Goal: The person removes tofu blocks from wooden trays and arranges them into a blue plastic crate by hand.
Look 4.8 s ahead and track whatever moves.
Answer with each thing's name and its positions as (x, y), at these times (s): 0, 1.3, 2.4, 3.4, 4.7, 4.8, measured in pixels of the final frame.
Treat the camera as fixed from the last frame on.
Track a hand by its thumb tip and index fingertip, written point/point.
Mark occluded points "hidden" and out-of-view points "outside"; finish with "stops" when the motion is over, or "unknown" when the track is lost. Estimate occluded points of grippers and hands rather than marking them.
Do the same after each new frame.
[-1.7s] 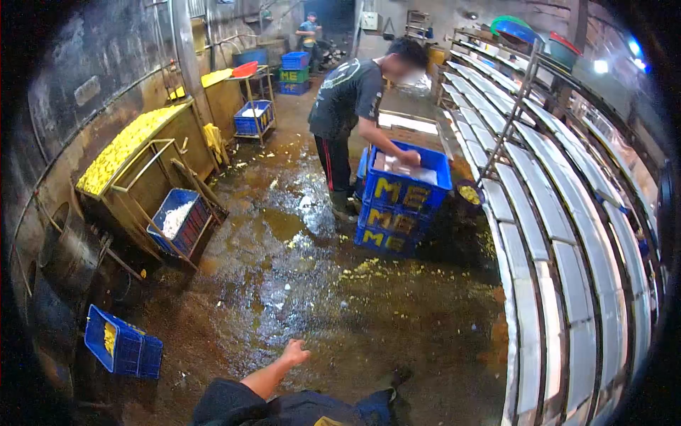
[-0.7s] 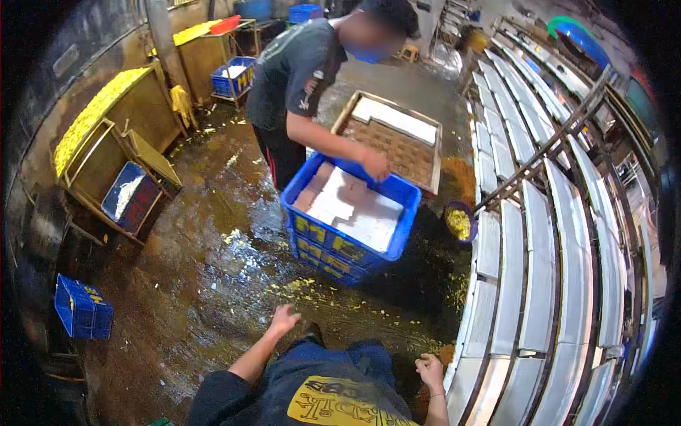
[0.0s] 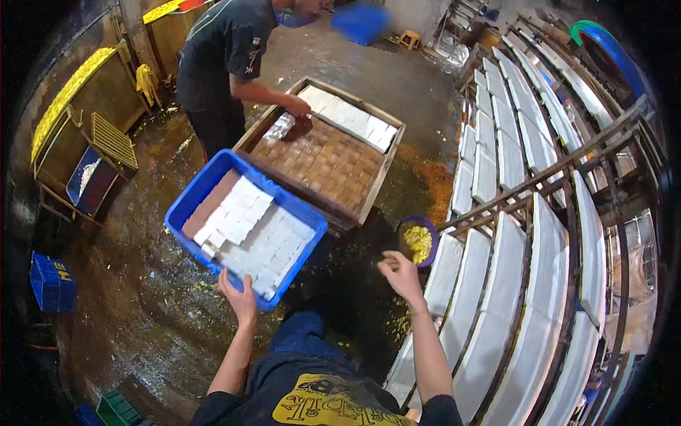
stack of white tofu blocks: (378, 140) (378, 140) (374, 139) (371, 153) (330, 255) (313, 284)
stack of white tofu blocks: (387, 131) (386, 116) (389, 127) (390, 128) (312, 200) (284, 245)
left hand: (247, 276)/(225, 269) (347, 182)/(328, 172) (374, 144)/(358, 137) (363, 144)/(365, 145) (315, 255)/(314, 245) (298, 287)/(296, 274)
right hand: (380, 266)/(385, 256) (380, 124)/(382, 119) (371, 139)/(374, 132) (389, 128)/(390, 125) (317, 199)/(306, 201) (283, 244)/(278, 247)

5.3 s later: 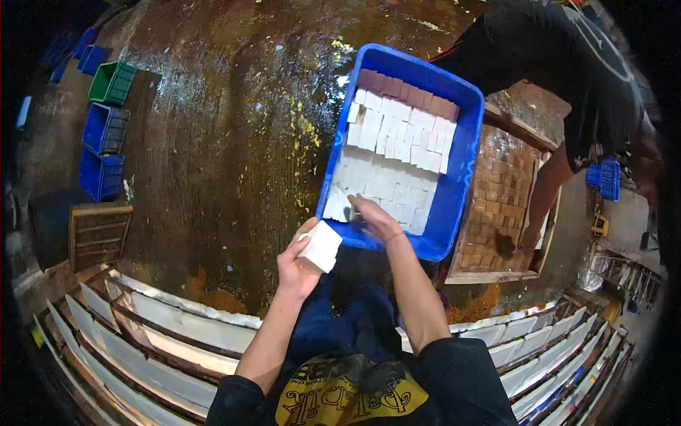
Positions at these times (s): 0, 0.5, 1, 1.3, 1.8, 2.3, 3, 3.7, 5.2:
stack of white tofu blocks: (319, 246) (342, 201) (334, 210) stops
stack of white tofu blocks: (340, 206) (360, 215) hidden hidden hidden (347, 212) stops
stack of white tofu blocks: hidden hidden hidden (541, 244) (543, 245) (534, 242) (509, 246) (513, 249) (403, 223)
stack of white tofu blocks: hidden hidden hidden (539, 231) (539, 231) (539, 231) (543, 233) (510, 266) (404, 224)
left hand: (305, 238)/(316, 219) (359, 175)/(358, 177) (386, 219)/(374, 206) (381, 223)/(378, 210) (470, 212)/(467, 192) (535, 236)/(530, 235) (514, 237)/(516, 237) (500, 242)/(504, 232) (415, 234)/(416, 220)
right hand: (349, 195)/(357, 194) (359, 206)/(369, 204) (503, 239)/(504, 231) (542, 251)/(544, 252) (546, 245)/(546, 244) (541, 244)/(541, 238) (547, 231)/(547, 231) (526, 271)/(535, 247) (541, 232)/(541, 230)

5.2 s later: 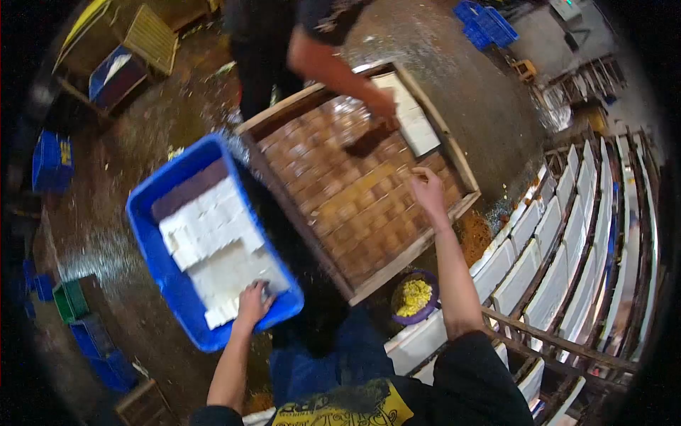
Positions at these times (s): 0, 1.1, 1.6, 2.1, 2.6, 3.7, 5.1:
stack of white tofu blocks: (422, 142) (417, 146) (414, 143) (410, 144) (417, 148) (353, 235) (280, 285)
left hand: (274, 297)/(267, 284) (301, 261)/(272, 258) (305, 262)/(274, 256) (303, 262)/(274, 256) (305, 262)/(277, 258) (264, 284)/(253, 277) (271, 303)/(266, 281)
right hand: (409, 177)/(413, 171) (419, 143)/(423, 139) (422, 127)/(431, 126) (413, 132)/(422, 128) (421, 142)/(422, 136) (356, 237)/(332, 212) (284, 281)/(283, 278)

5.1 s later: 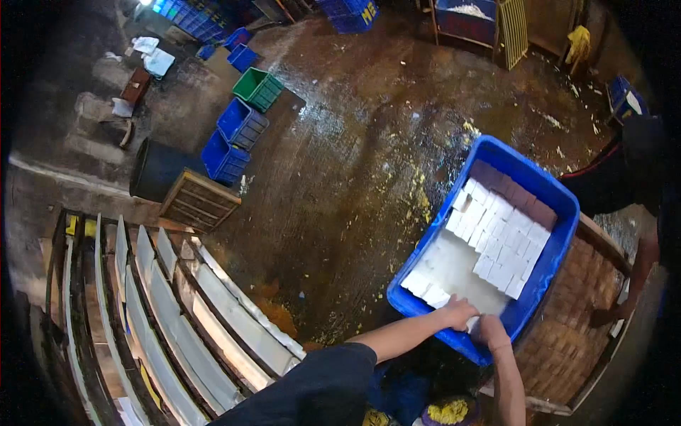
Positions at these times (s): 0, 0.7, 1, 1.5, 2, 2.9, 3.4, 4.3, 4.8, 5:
stack of white tofu blocks: (623, 301) (623, 301) (623, 301) (623, 301) (624, 307) (618, 304) (604, 310) (422, 266) stops
left hand: (463, 330)/(478, 313) (475, 334)/(488, 323) (473, 333)/(477, 325) (530, 335)/(525, 314) (523, 333)/(525, 313) (520, 332)/(521, 312) (515, 328)/(512, 310) (435, 306)/(425, 291) (420, 316)/(423, 298) (419, 320)/(423, 306)
right hand: (480, 326)/(481, 323) (579, 361)/(587, 353) (596, 359)/(595, 358) (608, 347)/(609, 346) (621, 312)/(618, 322) (621, 301)/(623, 304) (602, 302)/(606, 300) (418, 262)/(425, 260) (422, 263)/(428, 259) (432, 260)/(434, 258)

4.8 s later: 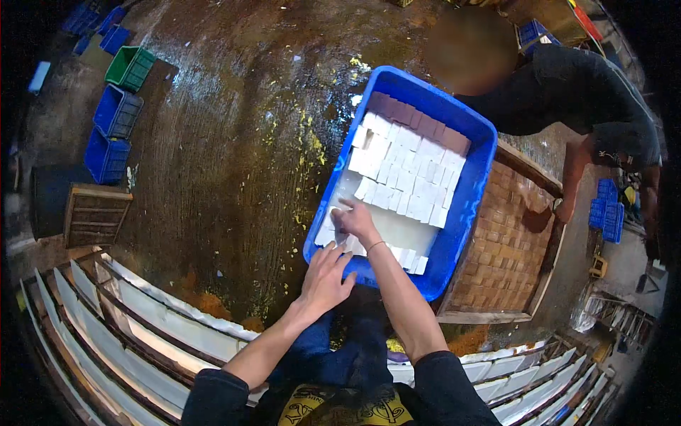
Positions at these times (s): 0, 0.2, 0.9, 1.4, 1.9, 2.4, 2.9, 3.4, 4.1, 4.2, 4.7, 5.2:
wooden tray with woven bamboo base: (504, 236) (504, 236) (499, 241) (486, 230) (513, 276) (510, 324) (475, 345) (460, 353) stops
left hand: (352, 273)/(348, 253) (353, 280)/(352, 264) (462, 323)/(440, 301) (452, 273)/(446, 259) (533, 321)/(537, 300) (522, 369)/(536, 355) (481, 369)/(493, 359) (462, 375)/(475, 362) (444, 340)/(448, 326) (431, 332)/(435, 321) (437, 330)/(437, 318) (427, 333)/(423, 323)
right hand: (335, 212)/(339, 206) (344, 207)/(346, 203) (501, 319)/(496, 334) (479, 309)/(480, 308) (497, 347)/(494, 348) (486, 358)/(486, 350) (481, 367)/(473, 361) (472, 367)/(464, 377) (522, 306)/(526, 305) (519, 302)/(523, 300) stops

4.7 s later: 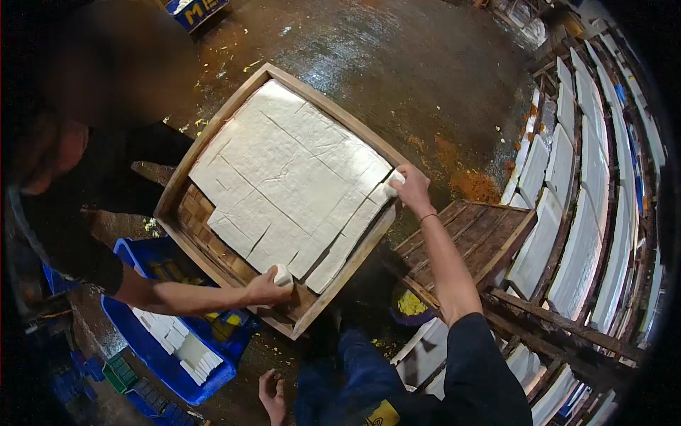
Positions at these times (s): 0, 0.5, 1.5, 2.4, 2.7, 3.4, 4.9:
stack of white tofu blocks: (394, 181) (380, 195) (353, 230) (190, 392) (173, 365) (198, 352) hidden
stack of white tofu blocks: hidden hidden (374, 170) (374, 170) (374, 170) (374, 170) (364, 183)
left hand: (280, 382)/(272, 371) (280, 388)/(274, 380) (269, 404)/(262, 395) (193, 377)/(188, 368) (208, 376)/(209, 370) (197, 351)/(194, 344) (203, 356)/(199, 353)
right hand: (392, 181)/(398, 173) (372, 201)/(382, 184) (343, 239)/(360, 210) (179, 404)/(176, 383) (164, 374)/(172, 364) (172, 373)/(172, 361) (356, 184)/(368, 171)

